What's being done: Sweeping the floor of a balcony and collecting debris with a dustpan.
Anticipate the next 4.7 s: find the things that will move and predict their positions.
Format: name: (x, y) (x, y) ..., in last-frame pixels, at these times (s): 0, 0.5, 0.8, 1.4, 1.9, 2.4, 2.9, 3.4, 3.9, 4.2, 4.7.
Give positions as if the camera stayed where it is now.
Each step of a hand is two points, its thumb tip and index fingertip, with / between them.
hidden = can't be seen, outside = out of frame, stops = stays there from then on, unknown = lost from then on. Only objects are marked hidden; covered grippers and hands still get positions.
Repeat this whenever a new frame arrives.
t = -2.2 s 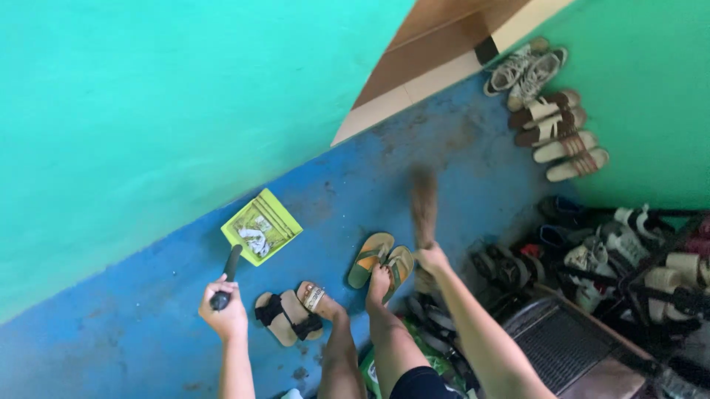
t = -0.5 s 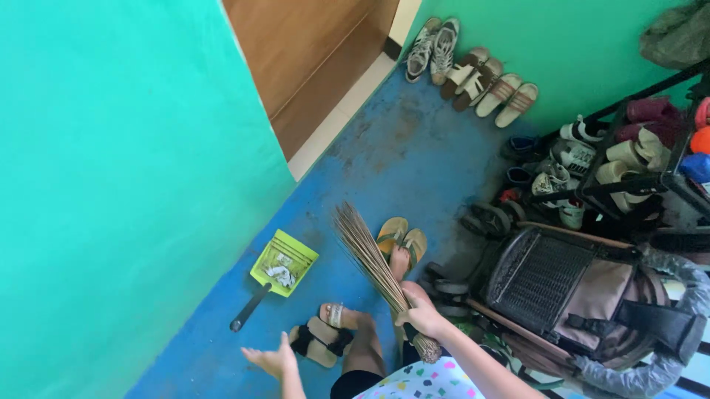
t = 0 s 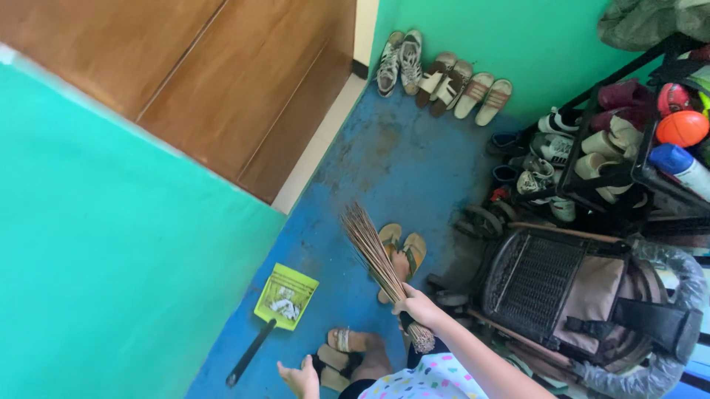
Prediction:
brown stick broom: (385, 275) (406, 256) (433, 231) (446, 188) (429, 131) (418, 115) (422, 132) (418, 123) (407, 132) (400, 136) (410, 158)
green and orange flip-flop: (387, 241) (387, 241) (387, 241) hidden hidden (455, 118) (471, 89) (465, 87) (457, 74) stops
green and orange flip-flop: (412, 255) (412, 255) hidden hidden hidden (462, 137) (483, 98) (479, 92) (468, 79) stops
left hand: (308, 350)/(272, 360) (338, 283)/(334, 276) (350, 267)/(347, 261) (370, 222)/(367, 221) (410, 132)/(406, 129) (422, 126)/(408, 126) (426, 138)/(410, 139) (423, 131)/(408, 132) (411, 138)/(397, 138) (404, 142)/(391, 141) (408, 162)/(398, 160)
right hand: (394, 309)/(388, 287) (417, 290)/(409, 269) (439, 259)/(433, 248) (444, 200)/(441, 201) (426, 141)/(424, 142) (418, 129)/(418, 125) (423, 141)/(420, 137) (417, 136)/(415, 133) (407, 138)/(407, 136) (398, 141)/(398, 140) (397, 161)/(401, 163)

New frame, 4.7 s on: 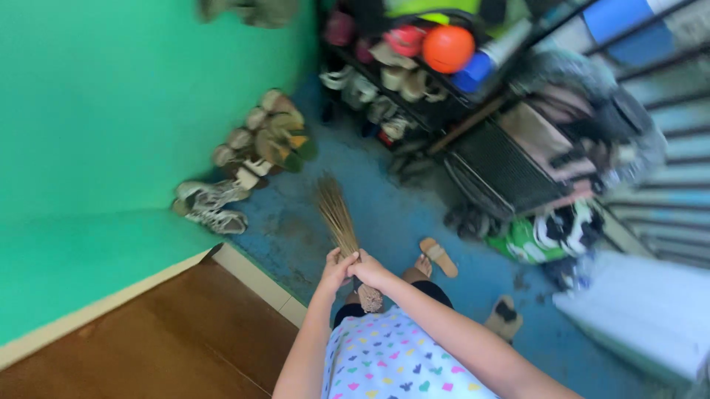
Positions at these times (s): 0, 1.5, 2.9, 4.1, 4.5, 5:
brown stick broom: (347, 242) (368, 262) (383, 252) (388, 207) (387, 206) (369, 201)
tan slide sandal with black strap: (503, 316) (503, 316) (503, 316) (365, 218) (285, 213) (265, 218)
left hand: (354, 254)/(339, 250) (371, 273)/(357, 270) (385, 264)/(369, 257) (356, 259)/(354, 256) (319, 272)/(318, 267) (297, 271)/(296, 269)
right hand: (348, 272)/(349, 257) (364, 288)/(369, 282) (378, 276)/(379, 265) (397, 236)/(394, 227) (400, 224)/(401, 223) (380, 220)/(379, 216)

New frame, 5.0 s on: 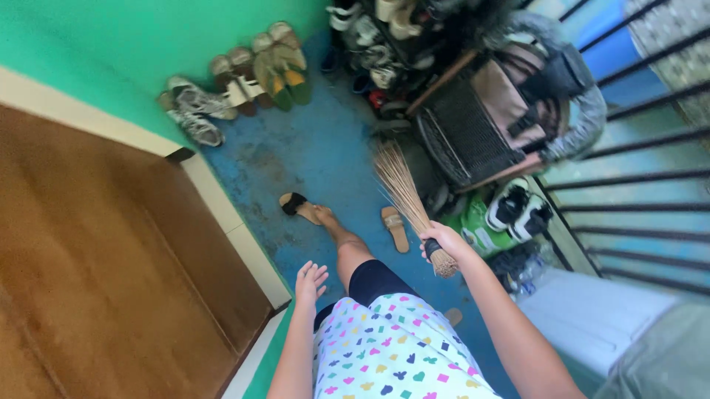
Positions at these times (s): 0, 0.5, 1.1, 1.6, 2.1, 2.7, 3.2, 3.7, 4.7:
brown stick broom: (413, 211) (409, 234) (393, 243) (398, 240) (393, 238) (387, 235) (357, 231) (330, 229) (346, 193)
tan slide sandal with black strap: (300, 207) (335, 196) stops
tan slide sandal with black strap: (453, 317) (453, 317) (453, 317) (448, 280) (434, 246) (400, 247) (371, 207) (318, 192) (353, 152)
left hand: (315, 266)/(312, 263) (354, 252)/(356, 252) (383, 251)/(383, 253) (391, 248)/(391, 247) (387, 249)/(386, 246) (382, 247)/(381, 245) (354, 244)/(355, 242) (333, 243)/(336, 241) (343, 204)/(345, 205)
right hand: (421, 234)/(419, 228) (403, 259)/(406, 253) (385, 266)/(387, 256) (389, 258)/(390, 249) (384, 257)/(387, 248) (378, 256)/(378, 243) (355, 251)/(354, 245) (336, 252)/(334, 245) (340, 211)/(339, 205)

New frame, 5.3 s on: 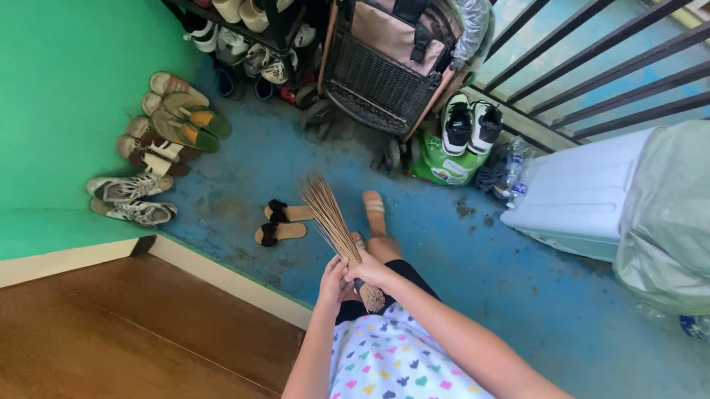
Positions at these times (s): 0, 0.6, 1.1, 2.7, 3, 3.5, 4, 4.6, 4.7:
brown stick broom: (341, 241) (350, 227) (409, 227) (370, 142) (327, 143) (334, 144) (350, 122) (413, 149) (418, 151)
left hand: (344, 259)/(342, 253) (358, 251)/(351, 245) (429, 258)/(431, 262) (358, 68)/(362, 72) (258, 49)/(262, 49) (269, 96)/(271, 97) (283, 114)/(285, 117) (312, 121)/(314, 124) (316, 124)/(318, 126)
right hand: (347, 278)/(338, 260) (363, 259)/(358, 249) (432, 257)/(429, 261) (335, 132)/(334, 134) (302, 159)/(300, 161) (303, 155)/(312, 164) (339, 142)/(335, 145) (405, 165)/(398, 166) (408, 171)/(400, 171)

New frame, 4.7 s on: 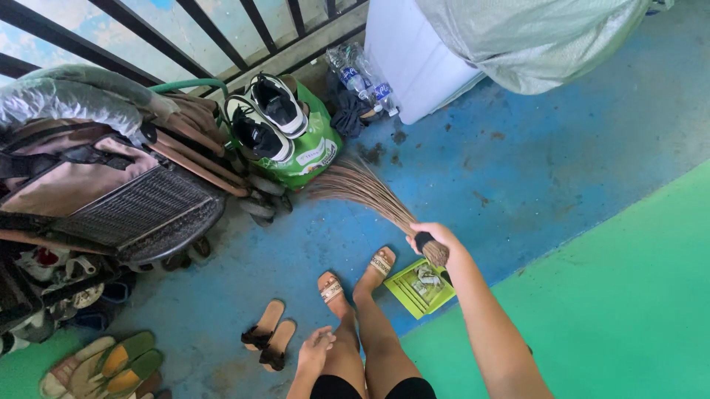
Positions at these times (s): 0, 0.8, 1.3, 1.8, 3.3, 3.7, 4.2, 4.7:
brown stick broom: (383, 203) (402, 250) (337, 193) (368, 163) (359, 181) (402, 181) (431, 173) (451, 194)
left hand: (330, 336)/(331, 328) (334, 305)/(336, 299) (323, 299)/(324, 293) (322, 301)/(324, 296) (331, 287)/(333, 283) (334, 284)/(337, 279) (334, 283)/(335, 280) (335, 273)/(337, 268)
right hand: (412, 225)/(409, 233) (407, 294)/(410, 284) (354, 215)/(355, 224) (386, 188)/(383, 190) (361, 205)/(361, 200) (411, 220)/(409, 207) (445, 210)/(442, 205) (439, 220)/(442, 219)

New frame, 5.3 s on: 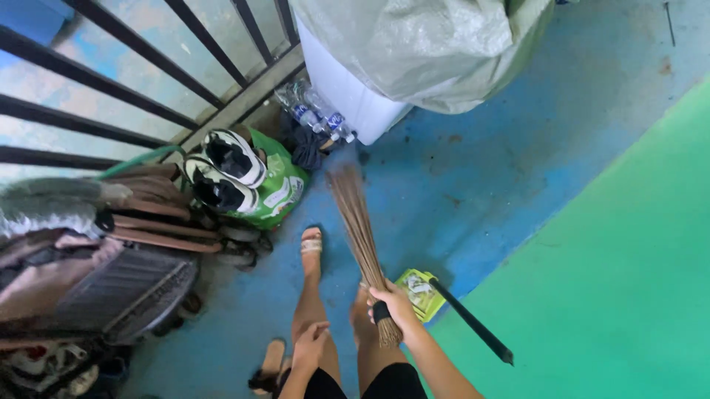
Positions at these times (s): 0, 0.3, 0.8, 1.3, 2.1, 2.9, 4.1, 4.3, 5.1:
brown stick broom: (364, 253) (353, 244) (412, 234) (425, 253) (365, 196) (372, 183) (441, 216) (414, 222) (357, 187)
left hand: (327, 332)/(325, 325) (323, 327)/(323, 321) (329, 316)/(327, 310) (324, 301)/(322, 295) (309, 303)/(307, 297) (302, 301)/(299, 295) (303, 289)/(302, 286) (307, 287)/(305, 285) (299, 290)/(298, 287)
right hand: (374, 288)/(373, 279) (367, 278)/(369, 279) (423, 289)/(435, 269) (415, 287)/(420, 278) (385, 205)/(386, 214) (386, 210)/(383, 204) (424, 239)/(422, 239) (407, 262)/(404, 262) (373, 215)/(368, 217)

